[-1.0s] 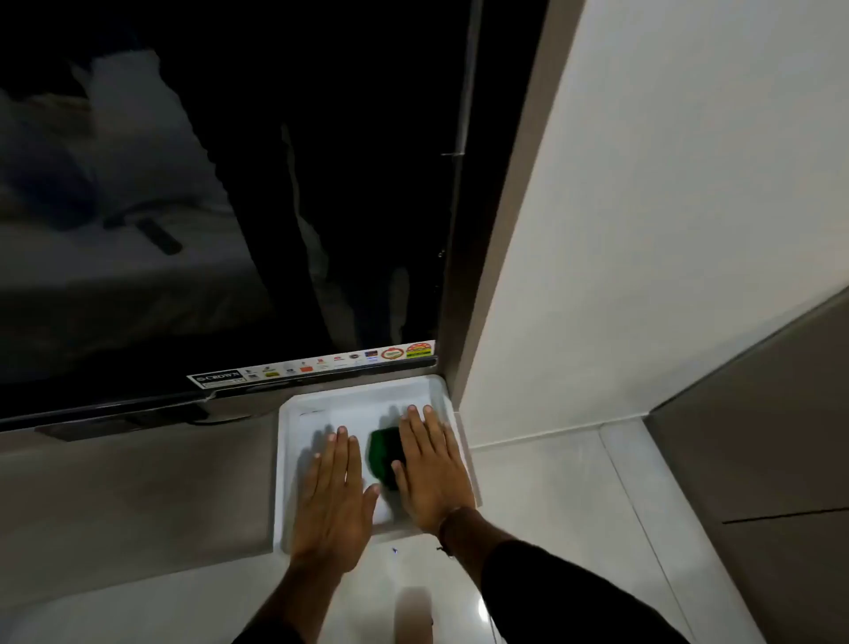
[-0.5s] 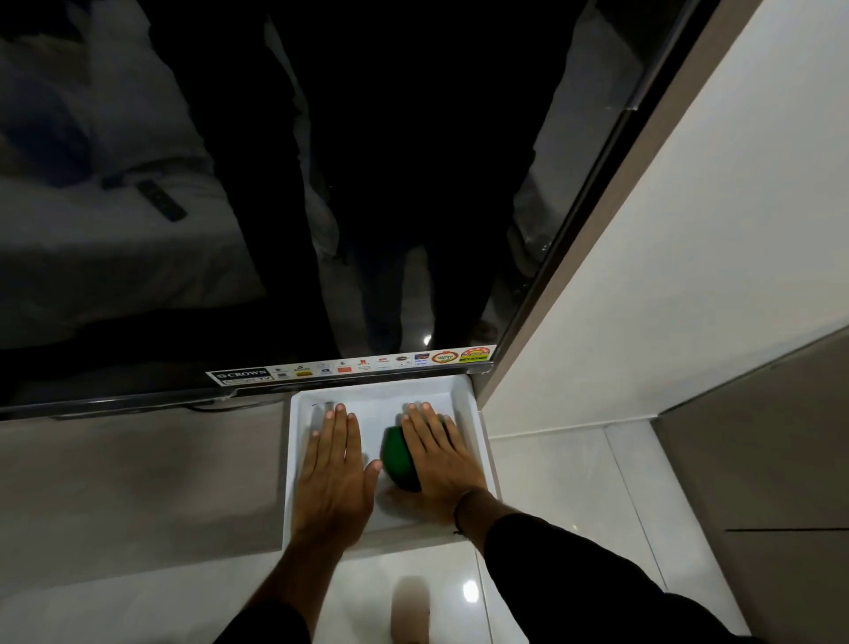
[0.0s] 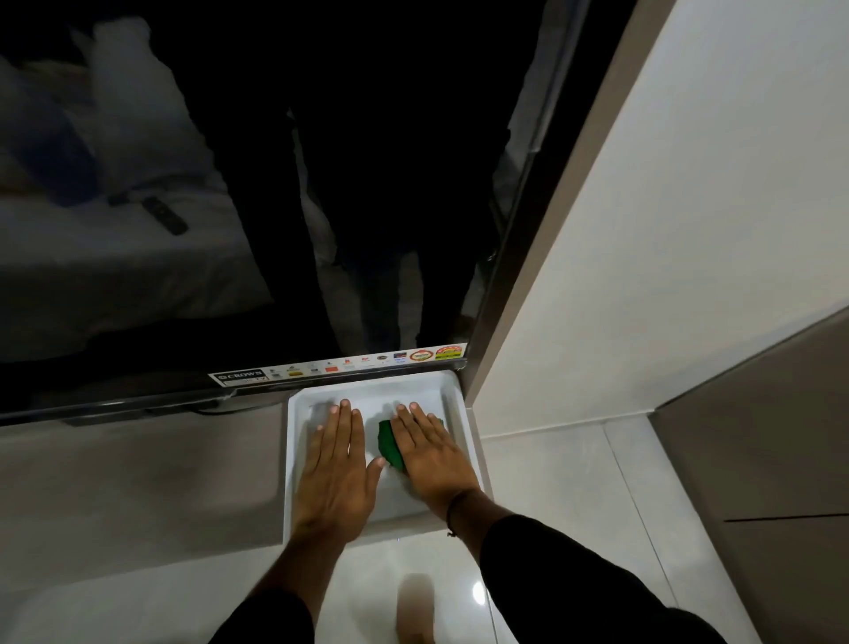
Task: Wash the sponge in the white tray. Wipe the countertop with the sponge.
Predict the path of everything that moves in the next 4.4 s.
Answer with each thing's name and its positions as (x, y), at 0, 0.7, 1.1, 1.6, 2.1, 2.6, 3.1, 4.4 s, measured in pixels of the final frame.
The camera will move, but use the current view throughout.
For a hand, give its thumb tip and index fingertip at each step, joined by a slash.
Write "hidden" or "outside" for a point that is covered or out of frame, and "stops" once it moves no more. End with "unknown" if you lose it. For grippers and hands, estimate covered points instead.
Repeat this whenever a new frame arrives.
green sponge: (395, 446) outside outside outside outside outside outside outside
left hand: (377, 453)/(350, 415) (842, 531)/(756, 441) outside outside outside outside outside outside
right hand: (398, 455)/(396, 409) outside outside outside outside outside outside outside

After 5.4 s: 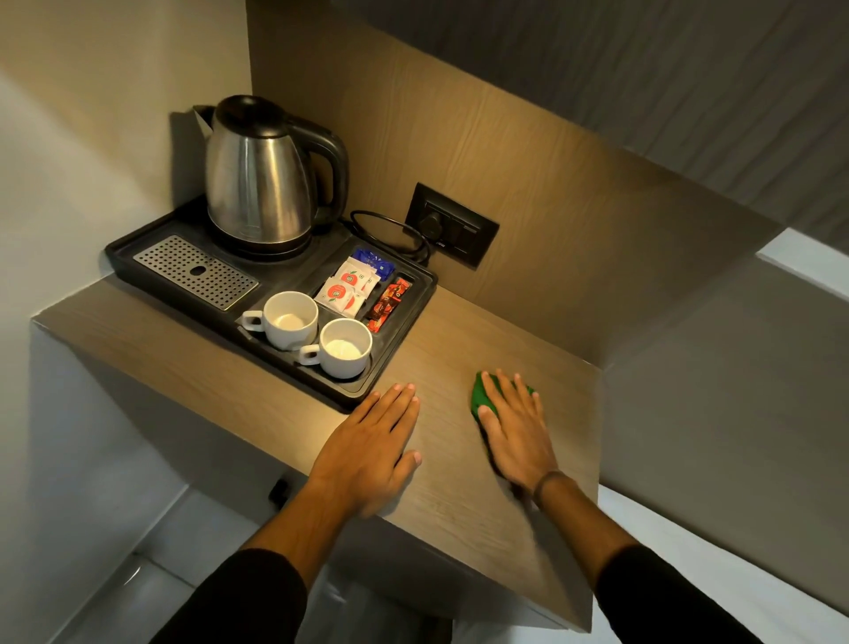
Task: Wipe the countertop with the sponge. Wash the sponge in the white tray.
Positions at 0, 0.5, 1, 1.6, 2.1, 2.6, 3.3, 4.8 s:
green sponge: (496, 398) (490, 422) (479, 464) (492, 441) (500, 437) (460, 471) outside hidden
left hand: (420, 448)/(417, 395) (420, 450)/(415, 396) (418, 449)/(415, 396) (416, 448)/(413, 396) (419, 449)/(415, 395) (362, 522)/(354, 447) unknown
right hand: (486, 406)/(488, 373) (472, 442)/(474, 403) (466, 479)/(469, 436) (481, 456)/(484, 417) (476, 441)/(494, 406) (449, 488)/(461, 443) outside unknown

